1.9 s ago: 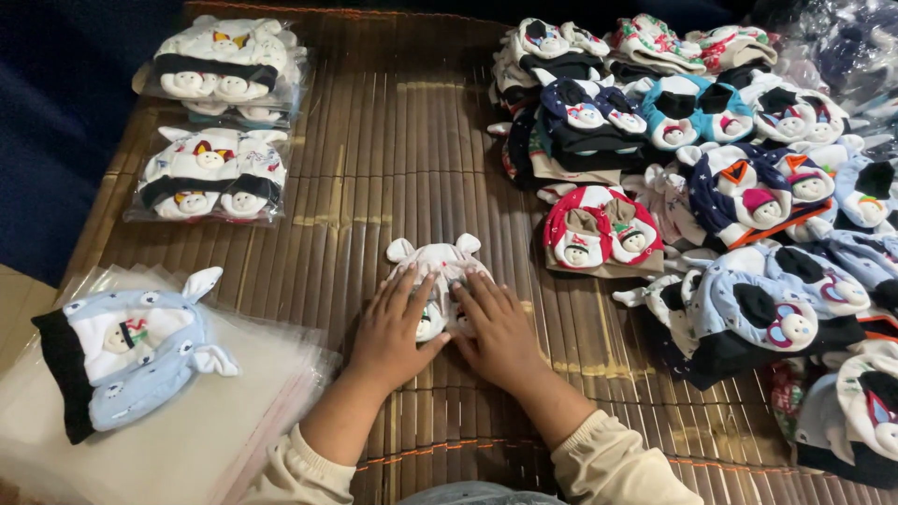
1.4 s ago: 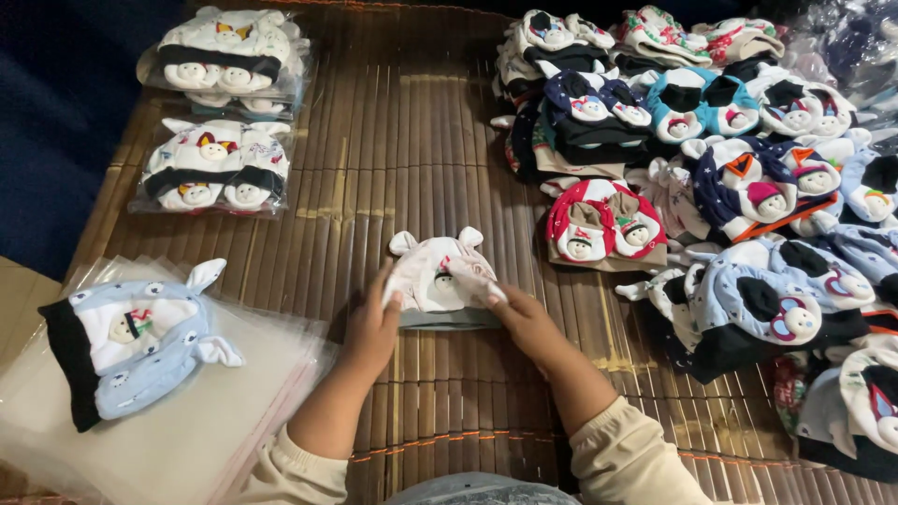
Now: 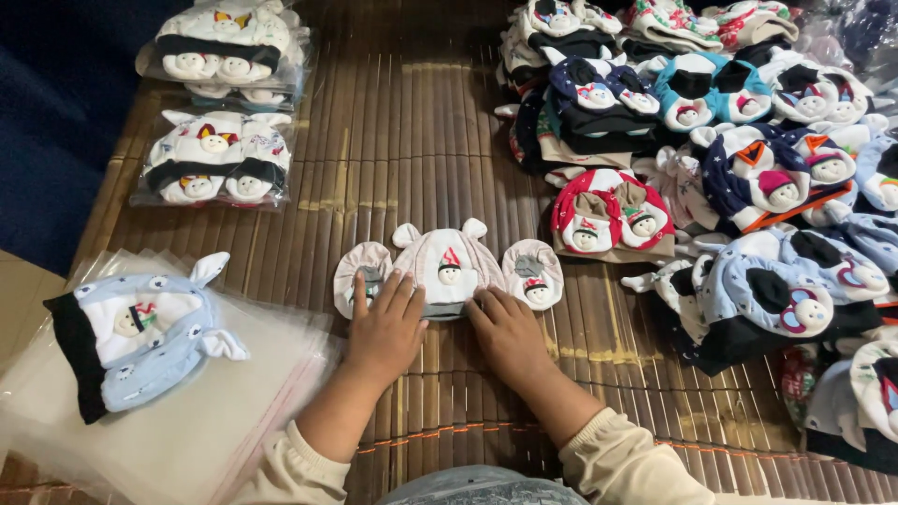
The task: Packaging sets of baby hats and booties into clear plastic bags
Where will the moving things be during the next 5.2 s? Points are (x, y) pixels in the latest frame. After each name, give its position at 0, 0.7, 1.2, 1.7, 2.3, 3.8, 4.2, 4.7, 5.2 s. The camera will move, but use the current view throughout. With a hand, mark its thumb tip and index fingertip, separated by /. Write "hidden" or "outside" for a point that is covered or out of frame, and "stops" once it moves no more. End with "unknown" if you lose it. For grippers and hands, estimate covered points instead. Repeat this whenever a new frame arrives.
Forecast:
pale pink baby hat with ears and gray band: (448, 271) (455, 278) (456, 276) (451, 281) (460, 290) (452, 268) (452, 268) (456, 265) (457, 257)
pale pink bootie with red-trimmed snowman: (532, 274) (532, 274) (532, 274) (532, 274) (532, 274) (532, 274) (538, 271) (512, 256) (464, 294)
left hand: (427, 321)/(422, 287) (437, 324)/(442, 296) (435, 292)/(439, 288) (446, 297)/(451, 298) (422, 288)/(436, 280) (445, 303)/(460, 276) (449, 295)/(461, 272) (452, 270)/(459, 263) (450, 260)/(459, 252)
right hand: (473, 320)/(463, 298) (480, 332)/(481, 312) (477, 310)/(477, 298) (483, 310)/(479, 301) (506, 294)/(499, 275) (517, 340)/(508, 275) (538, 310)/(527, 277) (521, 286)/(514, 256) (456, 327)/(437, 303)

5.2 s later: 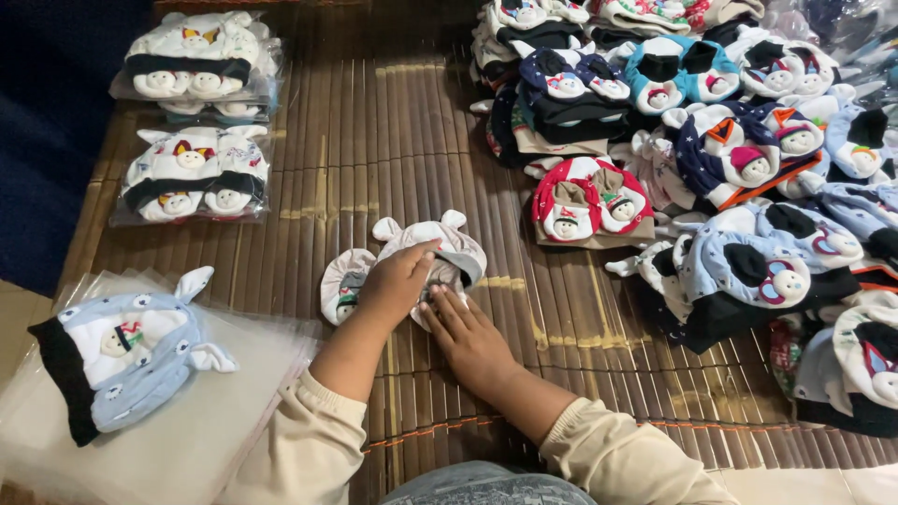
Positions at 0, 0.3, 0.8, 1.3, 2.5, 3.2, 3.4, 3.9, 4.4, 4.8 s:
pale pink baby hat with ears and gray band: (436, 254) (438, 253) (437, 255) (418, 267) (418, 267) (418, 267) (418, 267) (436, 259) (431, 257) (432, 264)
pale pink bootie with green-hatted snowman: (347, 285) (347, 285) (347, 285) (347, 285) (349, 281) (421, 251) (482, 247) (417, 293) (417, 301) hidden
pale pink bootie with red-trimmed snowman: (439, 290) (464, 288) (464, 296) (465, 306) (449, 309) stops
left hand: (431, 258)/(440, 249) (452, 264)/(460, 242) (446, 283)/(461, 263) (421, 303)/(428, 278) (427, 284)/(410, 274) (414, 311)/(420, 288) (413, 301)/(414, 284) (398, 282)/(398, 261) (392, 277)/(390, 274) (395, 300)/(394, 295)
right hand: (440, 324)/(419, 302) (447, 313)/(439, 290) (462, 309)/(466, 296) (513, 314)/(487, 294) (340, 328)/(337, 276) (440, 249)/(426, 230) (504, 251)/(495, 229) (417, 316)/(394, 292) (417, 326)/(403, 294) (409, 333)/(404, 309)

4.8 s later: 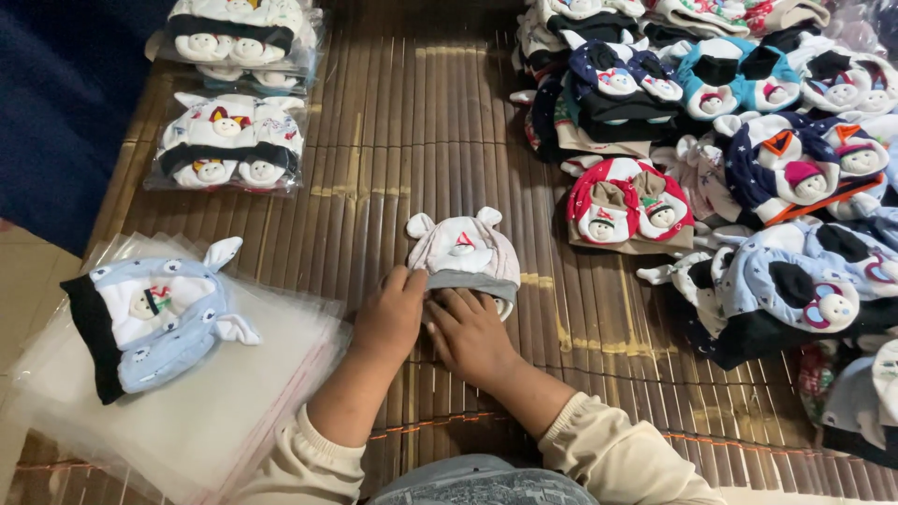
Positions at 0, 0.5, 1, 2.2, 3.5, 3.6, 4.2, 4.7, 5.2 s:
left hand: (418, 289)/(418, 284) (417, 280)/(420, 277) (421, 284)/(425, 278) (411, 305)/(402, 291) (455, 262)/(457, 226) (454, 264)/(455, 226) (445, 285)/(414, 238) (407, 277)/(389, 277) (419, 267)/(411, 259)
right hand: (431, 324)/(428, 300) (426, 312)/(429, 295) (421, 315)/(439, 317) (504, 304)/(511, 303) (466, 261)/(463, 234) (464, 263)/(460, 234) (490, 277)/(494, 246) (498, 276)/(510, 278) (513, 265)/(523, 260)

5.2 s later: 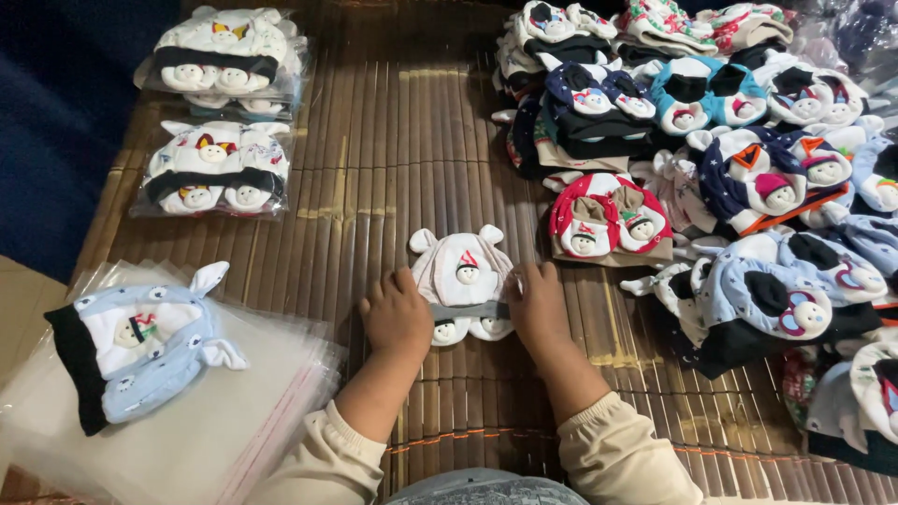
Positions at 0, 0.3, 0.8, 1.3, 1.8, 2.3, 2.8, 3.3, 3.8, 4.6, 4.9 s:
pale pink baby hat with ears and gray band: (464, 275) (463, 282) (463, 282) (463, 282) (463, 282) (463, 282) (463, 282) (463, 282) (463, 282) (489, 286) (504, 285)
pale pink bootie with green-hatted snowman: (448, 328) (448, 328) (448, 328) (448, 328) (448, 328) (448, 328) (448, 328) (448, 328) (448, 328) (485, 340) (507, 339)
pale pink bootie with red-trimmed snowman: (491, 325) (491, 325) (491, 325) (491, 325) (491, 325) (491, 325) (491, 325) (491, 325) (491, 325) (529, 326) (548, 320)
clear plastic bag: hidden hidden hidden hidden hidden (188, 413) (211, 401) (328, 346) (364, 332) (341, 309) (338, 304)
left hand: (415, 285)/(407, 277) (460, 295)/(450, 252) (449, 317)/(432, 273) (268, 437)/(237, 377) (238, 386)/(245, 354) (262, 375)/(261, 344) (263, 365)/(245, 324) (282, 368)/(253, 324) (336, 343)/(311, 311) (413, 322)/(378, 288) (430, 338)/(406, 300)
right hand: (508, 280)/(518, 275) (469, 299)/(475, 257) (465, 303)/(469, 261) (468, 298)/(470, 267) (303, 371)/(296, 319) (283, 361)/(270, 340) (326, 338)/(305, 337) (434, 284)/(412, 289) (494, 288)/(532, 289) (522, 293)/(535, 269) (537, 288)/(544, 259)

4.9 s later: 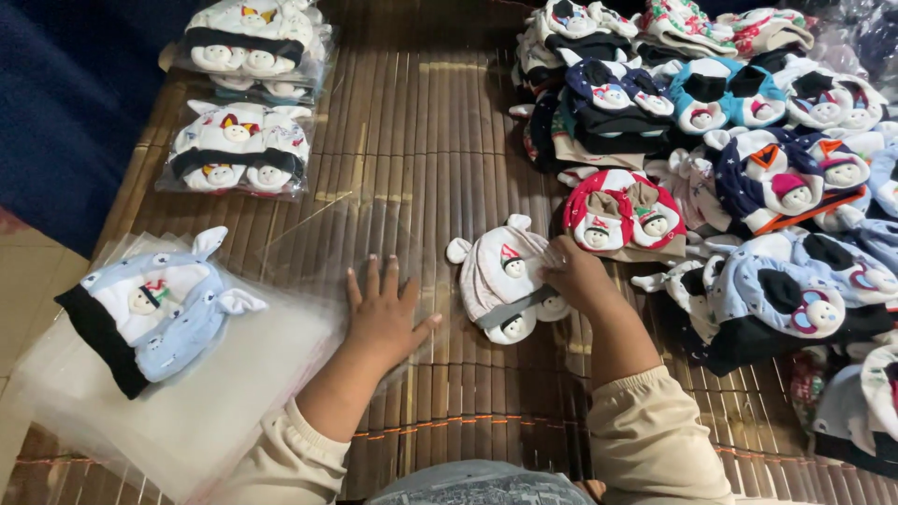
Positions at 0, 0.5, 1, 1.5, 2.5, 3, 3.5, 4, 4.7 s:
pale pink baby hat with ears and gray band: (509, 272) (507, 266) (505, 259) (496, 255) (491, 264) (487, 264) (501, 262) (536, 264) (480, 332)
pale pink bootie with green-hatted snowman: (511, 324) (516, 322) (526, 314) hidden hidden hidden hidden hidden hidden
clear plastic bag: (347, 281) (361, 275) (361, 275) (361, 275) (371, 277) (357, 281) (343, 262) (358, 250) (405, 240)
left hand: (435, 319)/(413, 282) (471, 348)/(483, 285) (479, 322)/(500, 281) (489, 306)/(491, 299) (461, 356)/(440, 311) (394, 376)/(388, 331) (405, 367)/(395, 323) (401, 329)/(403, 318) (436, 305)/(442, 298)
right hand: (542, 276)/(550, 248) (539, 276)/(545, 242) (532, 263)/(551, 231) (506, 291)/(502, 271) (503, 307)/(498, 273) (506, 310)/(501, 273) (518, 312)/(519, 271) (548, 312)/(555, 273) (514, 364)/(506, 322)

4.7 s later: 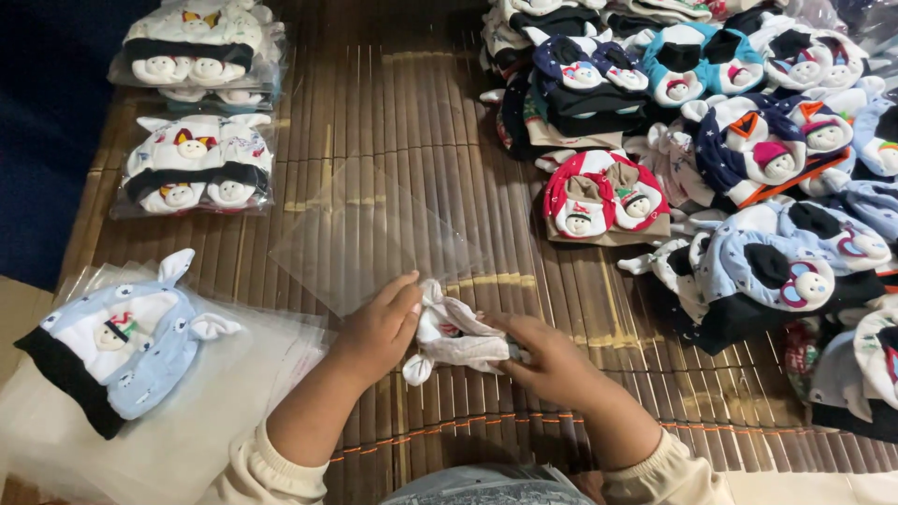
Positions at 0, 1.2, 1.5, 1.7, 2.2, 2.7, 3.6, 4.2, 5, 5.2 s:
pale pink baby hat with ears and gray band: (457, 338) (454, 267) (452, 246) (450, 234) (442, 239) stops
clear plastic bag: (376, 245) (444, 253) (455, 246) (457, 248) (457, 255) (450, 258) (449, 261) (451, 269) (456, 278) (454, 277)
left hand: (414, 311)/(421, 303) (495, 335)/(494, 326) (505, 332)/(508, 324) (509, 330)/(511, 324) (509, 326)/(513, 323) (505, 326)/(510, 327) (512, 339)/(516, 338) (507, 375)/(493, 351) (393, 293)/(370, 268) (386, 292)/(367, 264)
right hand: (497, 365)/(487, 323) (484, 316)/(484, 281) (479, 300)/(482, 266) (496, 281)/(490, 246) (451, 273)/(473, 229) (445, 281)/(483, 225) (435, 313)/(423, 271) (485, 369)/(465, 325) (522, 265)/(530, 267) (526, 275)/(532, 275)

